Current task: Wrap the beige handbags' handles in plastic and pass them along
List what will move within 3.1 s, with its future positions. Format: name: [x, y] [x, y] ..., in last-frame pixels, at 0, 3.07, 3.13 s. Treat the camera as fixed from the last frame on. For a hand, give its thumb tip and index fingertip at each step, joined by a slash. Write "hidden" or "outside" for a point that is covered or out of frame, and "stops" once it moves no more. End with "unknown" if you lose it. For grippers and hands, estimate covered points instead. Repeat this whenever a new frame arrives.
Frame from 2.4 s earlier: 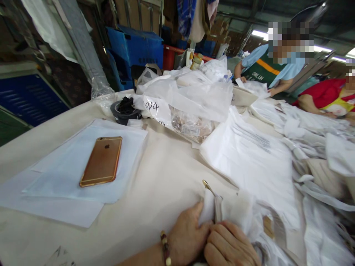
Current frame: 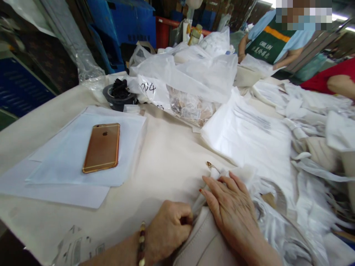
beige handbag with wrapped handles: [227, 233] [277, 103] [271, 106]
right hand: [205, 190]/[202, 179] [294, 106]/[297, 106] [288, 108]/[293, 109]

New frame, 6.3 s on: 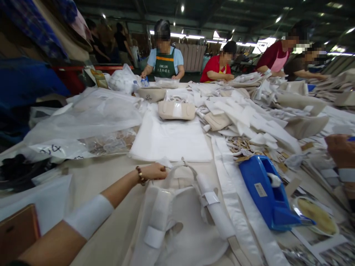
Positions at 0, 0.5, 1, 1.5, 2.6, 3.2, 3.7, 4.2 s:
beige handbag with wrapped handles: [186, 225] [186, 244] [187, 245] [189, 245] [182, 242] [186, 229] [192, 210] [197, 198]

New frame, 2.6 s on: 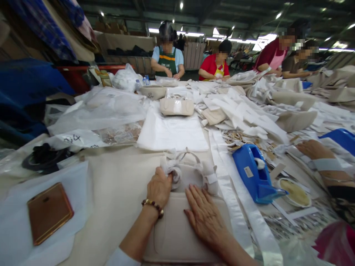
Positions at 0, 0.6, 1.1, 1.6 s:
beige handbag with wrapped handles: [184, 207] [187, 198] [192, 187] [196, 180]
left hand: [169, 173]/[163, 174] [196, 169]/[198, 167] unknown

